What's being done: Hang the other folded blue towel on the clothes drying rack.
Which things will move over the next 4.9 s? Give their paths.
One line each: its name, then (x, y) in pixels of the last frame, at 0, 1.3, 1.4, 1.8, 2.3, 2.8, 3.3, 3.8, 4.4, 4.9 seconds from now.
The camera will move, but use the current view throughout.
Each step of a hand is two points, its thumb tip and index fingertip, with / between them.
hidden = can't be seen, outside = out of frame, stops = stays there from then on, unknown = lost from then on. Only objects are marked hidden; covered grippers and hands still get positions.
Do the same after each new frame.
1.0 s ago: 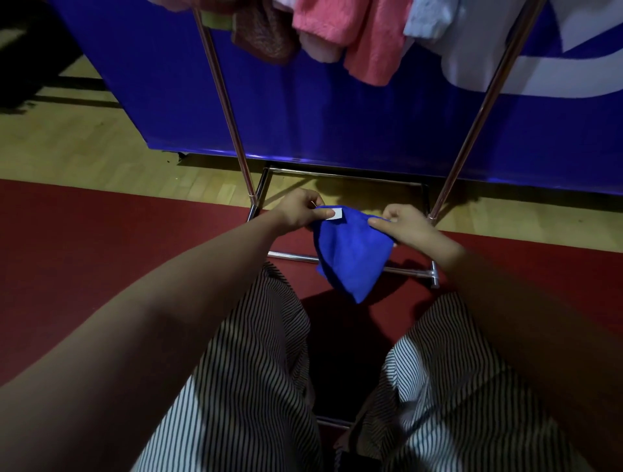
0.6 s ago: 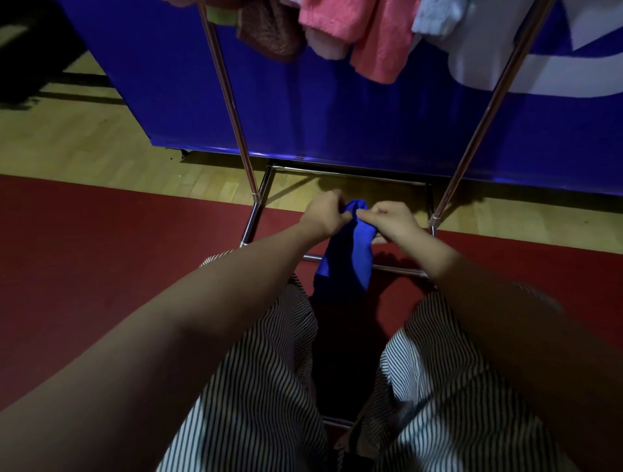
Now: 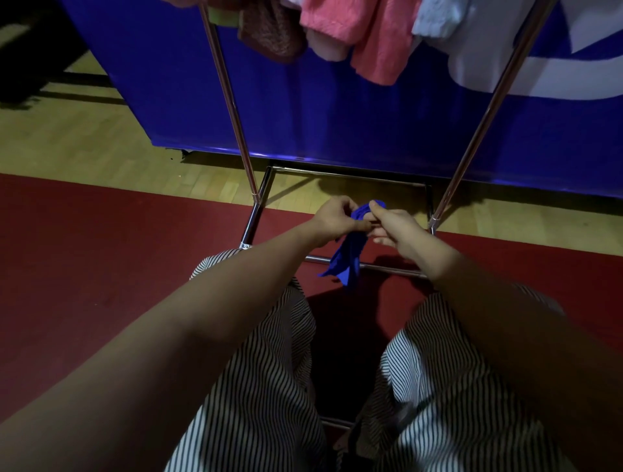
blue towel: (352, 243) (353, 231) (351, 235) (342, 258) (357, 215) (455, 59) outside outside outside outside
left hand: (368, 225)/(358, 217) (364, 173)/(365, 179) (344, 171)/(340, 178) (385, 214)/(364, 236) (367, 153)/(322, 172) outside/(475, 6) unknown
right hand: (367, 202)/(361, 217) (350, 245)/(343, 235) (350, 244)/(346, 236) (333, 239)/(333, 219) (367, 202)/(358, 199) outside unknown

